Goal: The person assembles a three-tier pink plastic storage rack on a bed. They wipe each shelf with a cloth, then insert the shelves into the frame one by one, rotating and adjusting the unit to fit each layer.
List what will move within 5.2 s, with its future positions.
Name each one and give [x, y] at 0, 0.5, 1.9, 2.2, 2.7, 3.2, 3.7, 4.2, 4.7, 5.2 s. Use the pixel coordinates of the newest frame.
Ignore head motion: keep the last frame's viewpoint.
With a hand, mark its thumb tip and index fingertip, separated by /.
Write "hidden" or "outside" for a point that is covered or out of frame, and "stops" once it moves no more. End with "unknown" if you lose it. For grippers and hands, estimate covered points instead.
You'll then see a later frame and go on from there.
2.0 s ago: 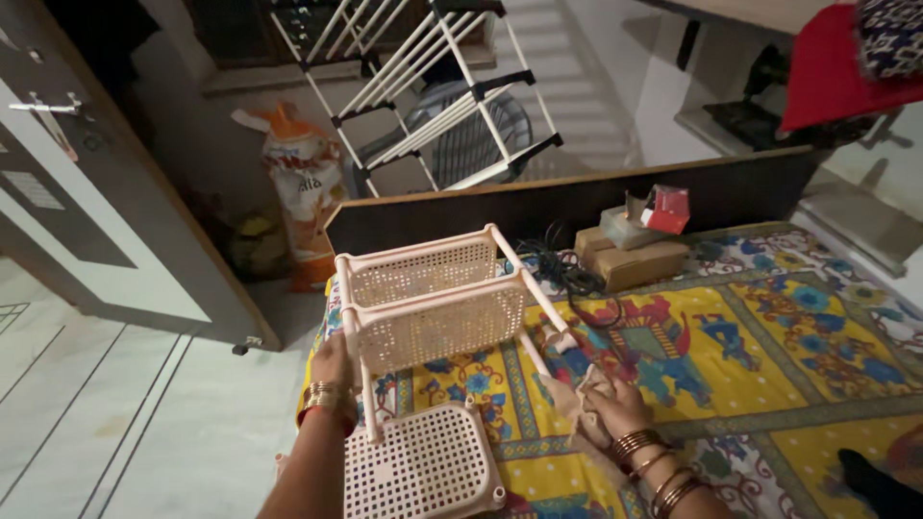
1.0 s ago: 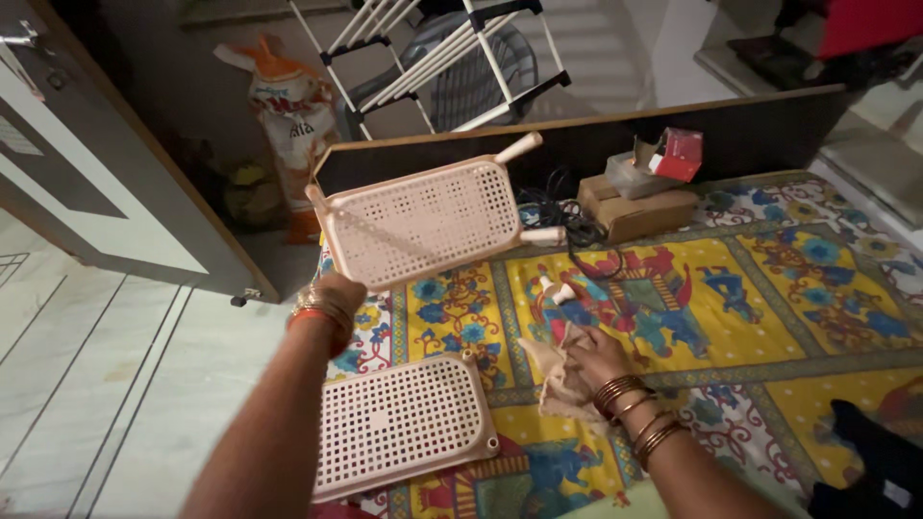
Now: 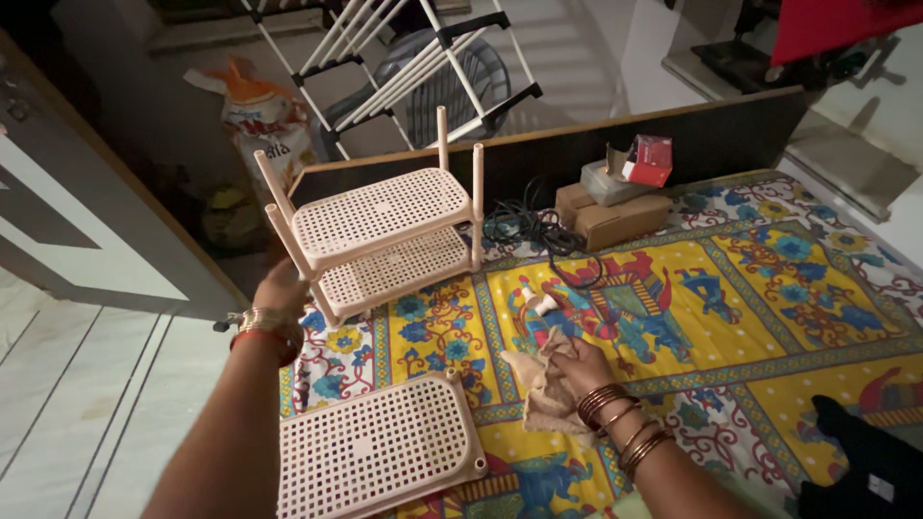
pink perforated plastic shelf tray: [363, 451] [373, 442] [444, 406] [454, 400] [446, 404] [431, 409] [414, 348] [463, 369] [476, 381] [478, 380]
beige cloth: [545, 385] [549, 385] [472, 344] [402, 386] [509, 329] [524, 356] [520, 356] [501, 352] [440, 422] [386, 399]
left hand: [310, 277]/[304, 263] [302, 426]/[273, 446] [351, 377]/[377, 395] [364, 382]/[391, 413] [357, 384]/[380, 420] [340, 385]/[353, 414] [322, 388]/[343, 368] [372, 399]/[394, 370] [397, 402]/[391, 355] [425, 417]/[397, 354]
right hand: [552, 353]/[549, 350] [562, 341]/[560, 356] [473, 374]/[477, 344] [430, 395]/[415, 364] [512, 340]/[505, 319] [527, 329]/[514, 325] [531, 318]/[526, 305] [498, 347]/[510, 291] [458, 376]/[437, 333] [422, 418]/[382, 367]

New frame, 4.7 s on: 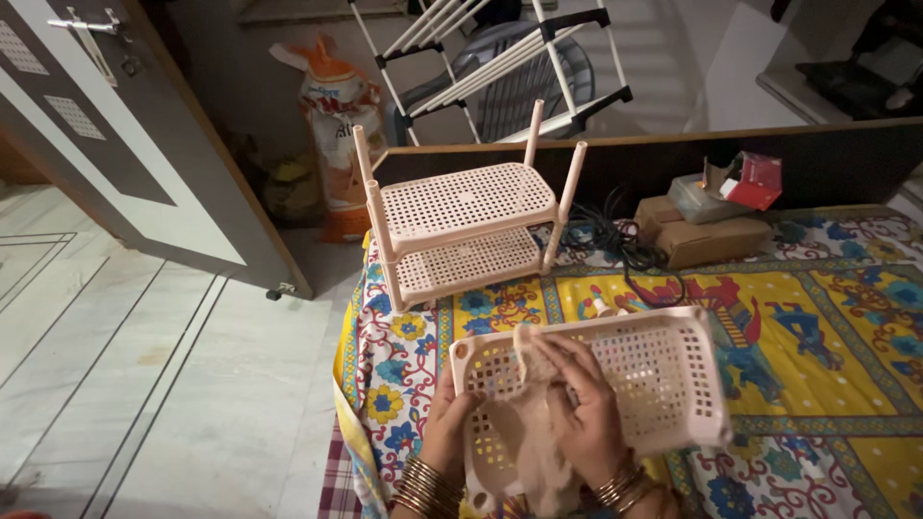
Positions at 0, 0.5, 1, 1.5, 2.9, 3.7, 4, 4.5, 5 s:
pink plastic rack frame with two shelves: [467, 225] [467, 225] [467, 225] [467, 225] [457, 224] [511, 338] [521, 366] [526, 374] [531, 372]
pink perforated plastic shelf tray: [591, 396] [594, 396] [509, 357] [533, 384] [656, 219] [611, 226] [547, 246] [528, 238] [525, 228]
beige cloth: [534, 432] [482, 400] [582, 445] hidden [721, 381] [749, 407] [697, 396] [670, 397] [673, 398]
left hand: [475, 400]/[468, 349] [508, 422]/[478, 349] [422, 377]/[386, 325] [380, 349]/[393, 340] [461, 216]/[467, 225] [493, 372]/[519, 377] [331, 336]/[352, 326] [344, 292]/[339, 270] [355, 301]/[341, 275]
right hand: [554, 385]/[539, 336] [516, 426]/[484, 365] [591, 378]/[584, 375] [636, 328]/[647, 298] [780, 291]/[759, 285] [778, 301]/[769, 329] [727, 306]/[694, 300] [689, 296]/[672, 284] [689, 304]/[695, 278]

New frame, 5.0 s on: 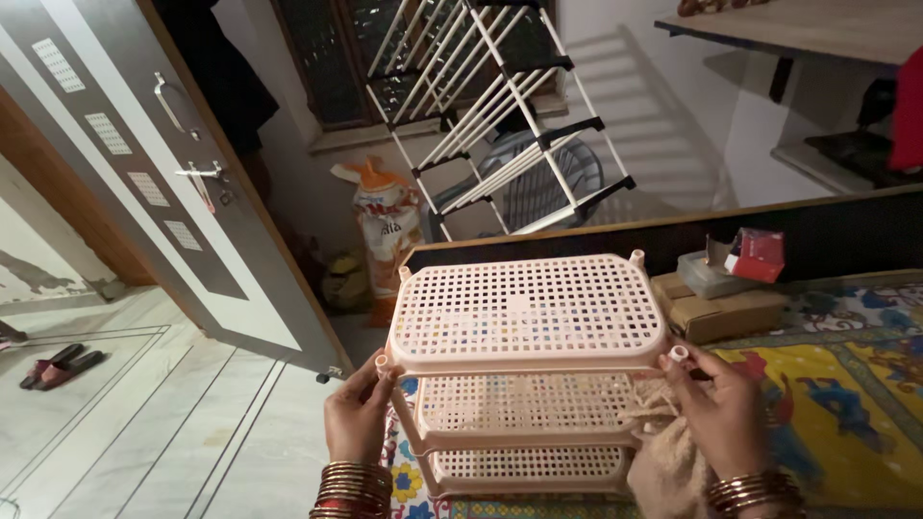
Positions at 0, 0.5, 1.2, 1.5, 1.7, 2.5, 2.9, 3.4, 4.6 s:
beige cloth: [666, 454] [667, 465] [667, 471] [665, 479] [673, 479] [663, 479] [656, 477] [664, 469] [667, 499]
left hand: [393, 373]/[383, 354] [387, 383]/[384, 366] [390, 382]/[386, 368] [396, 386]/[391, 372] [392, 389]/[388, 374] [401, 381]/[395, 367] [395, 375]/[392, 366] [401, 378]/[398, 366] [703, 393]/[700, 366]
right hand: [666, 367]/[674, 344] [671, 370]/[675, 353] [678, 377]/[679, 355] [682, 377]/[683, 359] [683, 375]/[680, 367] [677, 389]/[691, 356] [683, 388]/[691, 351] [699, 376]/[689, 354] [681, 403]/[673, 387]

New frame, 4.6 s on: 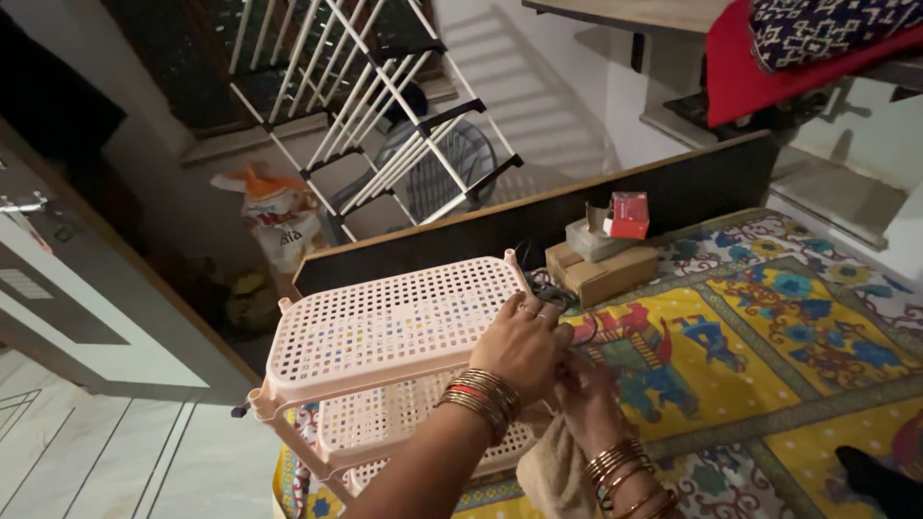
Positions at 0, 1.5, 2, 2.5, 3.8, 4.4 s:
pink plastic rack frame with two shelves: [397, 425] [424, 428] [416, 429] [363, 449] [356, 439] [407, 431]
pink perforated plastic shelf tray: [401, 324] [422, 321] [416, 325] [380, 326] [413, 318] [404, 324]
beige cloth: [552, 464] [549, 438] [556, 436] hidden [398, 443] [487, 377]
left hand: [562, 363]/[559, 338] [270, 400]/[311, 396] [261, 407]/[310, 409] [293, 418]/[308, 398] [325, 332]/[298, 300] [343, 325]/[318, 294]
right hand: [557, 373]/[549, 358] [565, 349]/[569, 325] [559, 349]/[565, 334] [288, 430]/[260, 358] [352, 370]/[339, 344] [438, 299]/[468, 258]

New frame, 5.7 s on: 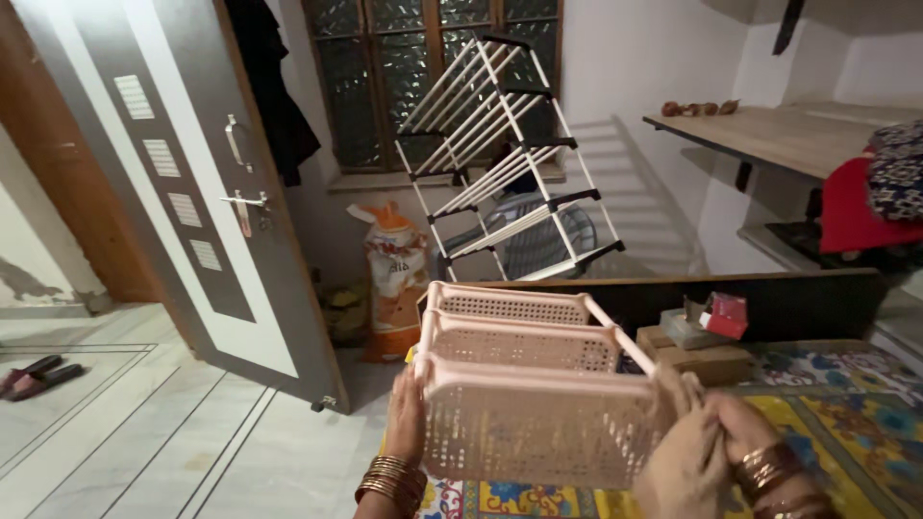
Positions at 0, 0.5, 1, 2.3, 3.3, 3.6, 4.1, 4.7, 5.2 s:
pink plastic rack frame with two shelves: [519, 334] [520, 403] [523, 386] [534, 404] [530, 413] [521, 409] [525, 363] [513, 359] [525, 354]
pink perforated plastic shelf tray: [537, 425] [522, 509] [528, 496] [519, 487] [521, 492] [519, 492] [529, 463] [518, 464] [505, 430]
beige cloth: [684, 458] [635, 497] [610, 431] [621, 461] [626, 476] [669, 511] [676, 506] [680, 479] [684, 447]
left hand: [413, 371]/[416, 359] [414, 467]/[420, 451] [416, 443]/[434, 432] [436, 431]/[437, 432] [436, 442]/[433, 449] [451, 475]/[435, 458] [442, 467]/[436, 469] [428, 458]/[417, 451] [562, 414]/[569, 423]
right hand: [690, 392]/[679, 392] [644, 457]/[636, 459] [613, 447]/[609, 450] [620, 455]/[619, 491] [618, 461]/[625, 459] outside/[651, 492] [631, 490]/[626, 478] [628, 486]/[624, 479] [614, 484]/[606, 476]

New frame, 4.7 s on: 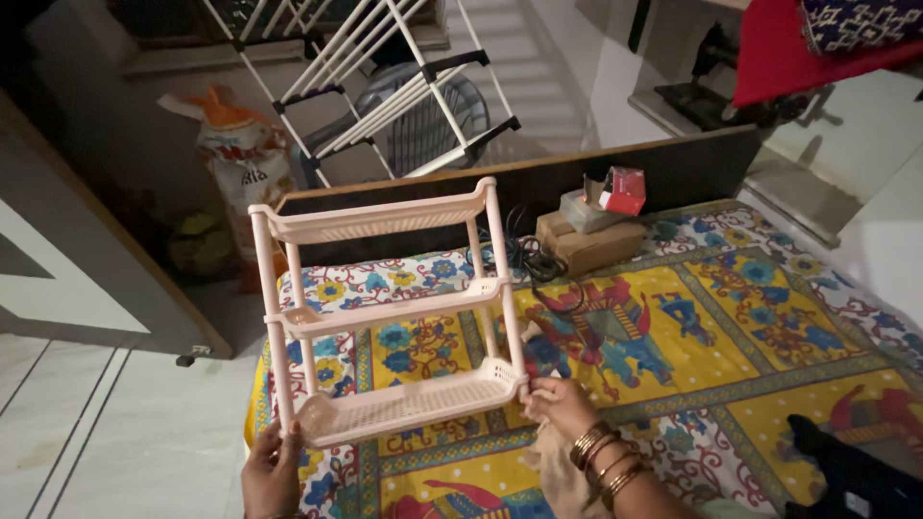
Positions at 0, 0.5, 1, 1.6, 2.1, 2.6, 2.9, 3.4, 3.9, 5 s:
pink plastic rack frame with two shelves: [387, 288] [401, 279] [380, 291] [377, 320] [400, 317] [407, 302] [408, 300] [403, 308] [439, 288] [405, 267]
pink perforated plastic shelf tray: [407, 405] [388, 371] [370, 416] [373, 440] [378, 436] [382, 421] [385, 419] [380, 429] [393, 400] [415, 379]
beige cloth: [562, 464] [599, 391] stops
left hand: [296, 427]/[284, 419] [450, 341]/[461, 345] [451, 406]/[453, 416] [479, 449]/[496, 443] [480, 451]/[499, 445] [481, 427]/[502, 424] [482, 428]/[495, 422] [476, 443]/[498, 439] [472, 439]/[493, 438] [391, 404]/[402, 448]
right hand: [524, 398]/[520, 391] [511, 399]/[502, 392] [546, 347]/[531, 341] [489, 360]/[506, 387] [487, 362]/[510, 389] [532, 360]/[502, 354] [525, 343]/[498, 359] [509, 340]/[498, 357] [537, 314]/[526, 324] [494, 339]/[486, 348]

